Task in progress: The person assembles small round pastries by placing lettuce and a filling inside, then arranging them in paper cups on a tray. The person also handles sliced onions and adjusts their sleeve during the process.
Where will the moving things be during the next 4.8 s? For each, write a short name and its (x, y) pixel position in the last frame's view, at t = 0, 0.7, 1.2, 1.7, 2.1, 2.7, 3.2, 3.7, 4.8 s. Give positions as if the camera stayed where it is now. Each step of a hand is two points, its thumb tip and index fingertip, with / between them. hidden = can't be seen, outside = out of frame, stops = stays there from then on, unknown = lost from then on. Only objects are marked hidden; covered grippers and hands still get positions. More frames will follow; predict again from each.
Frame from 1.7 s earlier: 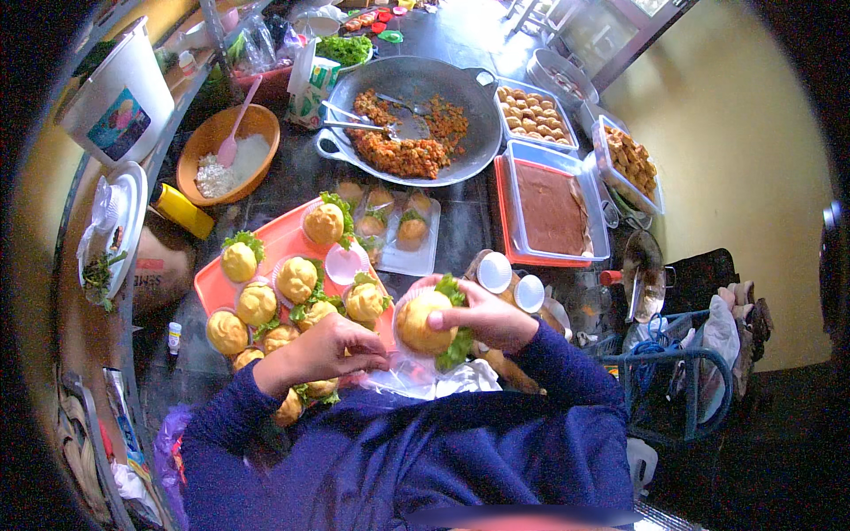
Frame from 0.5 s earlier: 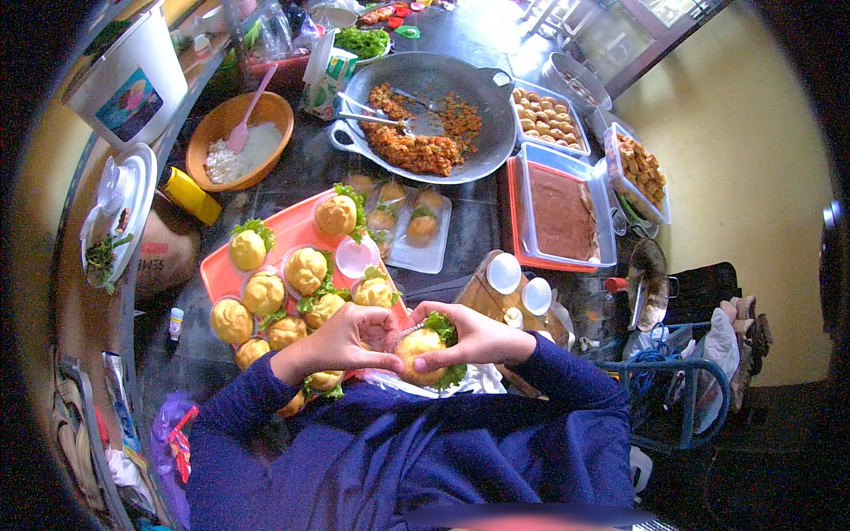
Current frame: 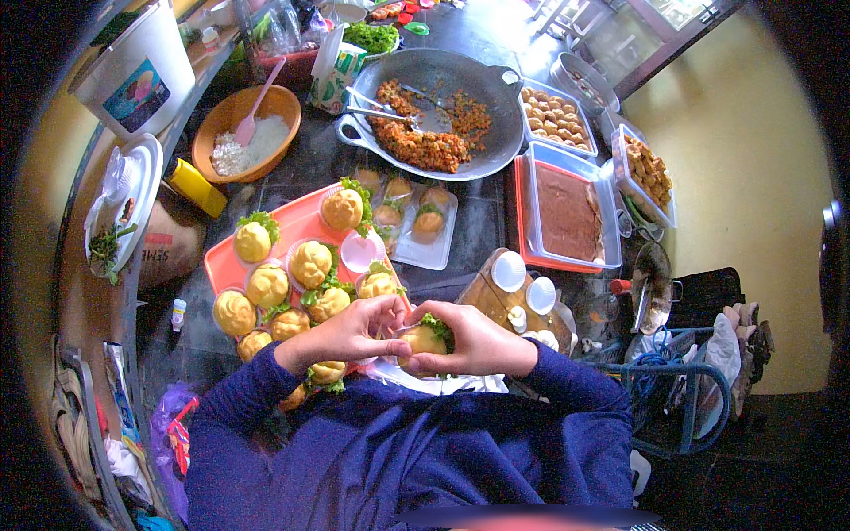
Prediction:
round pastry with lettuce in a paper cup: (425, 344) (425, 309) (420, 295) (414, 286) (413, 283) (425, 279) (428, 256) (424, 265) (412, 271)
small clear plastic bag: (408, 339) (403, 305) (399, 291) (397, 283) (397, 283) (406, 277) (406, 266) (401, 279) (393, 283)
left hand: (409, 352)/(400, 328) (411, 316)/(404, 275) (411, 298)/(403, 250) (407, 301)/(398, 239) (411, 308)/(401, 237) (403, 289)/(399, 229) (350, 281)/(387, 232) (350, 263)/(385, 234) (355, 297)/(392, 240)
right hand: (414, 364)/(411, 323) (418, 330)/(409, 285) (406, 323)/(415, 245) (409, 331)/(430, 280) (417, 305)/(435, 290) (433, 283)/(451, 276) (445, 252)/(455, 252) (441, 257)/(449, 255) (435, 285)/(450, 278)

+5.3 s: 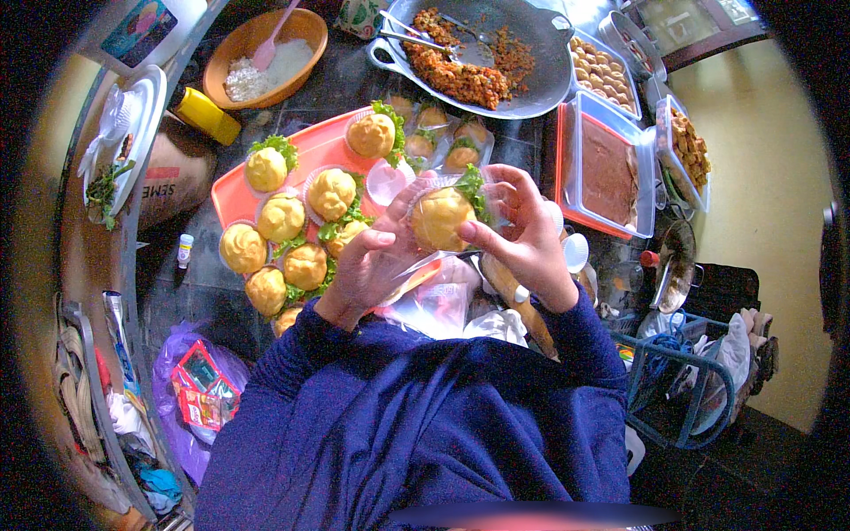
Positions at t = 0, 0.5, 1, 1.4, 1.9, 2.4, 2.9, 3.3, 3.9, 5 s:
round pastry with lettuce in a paper cup: (445, 218) (441, 222) (435, 223) (437, 218) (434, 220) (439, 225) (434, 231) (429, 243) (428, 236) (424, 237)
left hand: (389, 236)/(431, 175) (397, 230)/(437, 181) (425, 252)/(436, 198) (431, 253)/(425, 194) (407, 231)/(421, 185) (369, 197)/(414, 180) (408, 239)/(426, 192) (409, 248)/(426, 199) (415, 267)/(431, 195) (389, 227)/(415, 190)
right hand: (460, 227)/(483, 187) (475, 208)/(486, 210) (469, 218)/(485, 216) (463, 229)/(478, 216) (462, 226)/(477, 218) (472, 217)/(476, 210) (482, 219)/(467, 194) (468, 230)/(446, 201) (473, 266)/(459, 204) (457, 267)/(482, 259)

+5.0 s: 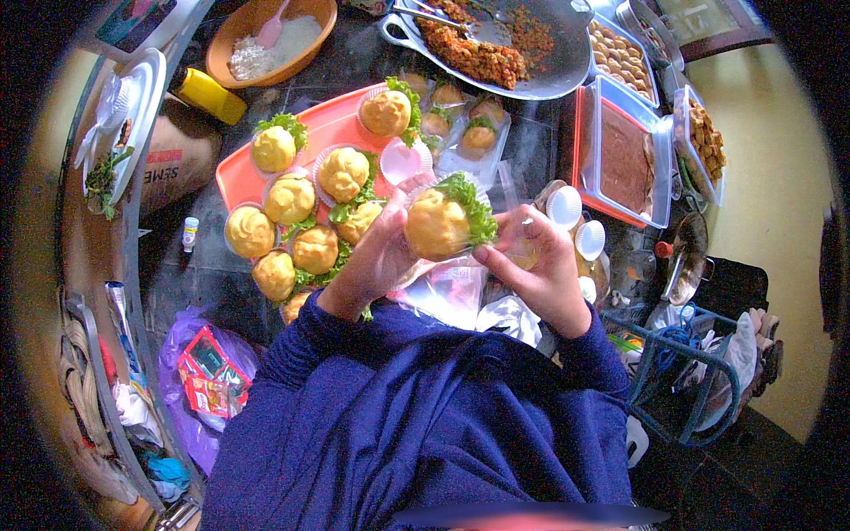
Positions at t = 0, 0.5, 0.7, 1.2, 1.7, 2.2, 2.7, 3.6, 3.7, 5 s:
round pastry with lettuce in a paper cup: (442, 222) (434, 225) (434, 226) (449, 230) (481, 151) (464, 161) stops
small clear plastic bag: (457, 220) (453, 227) (452, 229) (461, 224) (483, 146) (466, 157) stops
left hand: (406, 210)/(432, 171) (397, 207)/(436, 186) (410, 230)/(438, 185) (430, 247)/(444, 191) (429, 257)/(445, 227) (375, 215)/(390, 189) outside (334, 19)/(329, 14) (333, 19)/(329, 14) (317, 33)/(310, 26)
right hand: (476, 253)/(502, 245) (468, 281)/(491, 269) (470, 283)/(487, 259) (492, 240)/(499, 238) (494, 148)/(506, 146) (474, 156)/(475, 145) (145, 358)/(144, 308) (204, 294)/(213, 254) (208, 275)/(219, 234) (219, 228)/(234, 201)

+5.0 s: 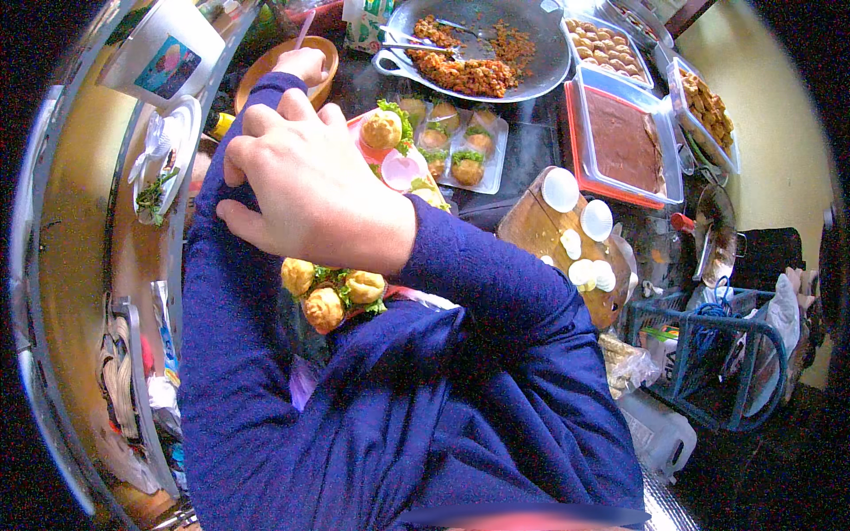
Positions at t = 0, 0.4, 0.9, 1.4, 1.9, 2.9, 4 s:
left hand: (323, 75)/(317, 70) (320, 83)/(313, 77) (316, 85)/(309, 79) (322, 82)/(312, 78) (322, 87)/(312, 82) (650, 510)/(665, 476) (665, 388)/(688, 355)
right hand: (237, 197)/(248, 181) (243, 158)/(249, 139) (224, 242)/(238, 236) (247, 159)/(259, 150) (216, 232)/(229, 220) (707, 91)/(717, 97) (752, 60)/(755, 70)

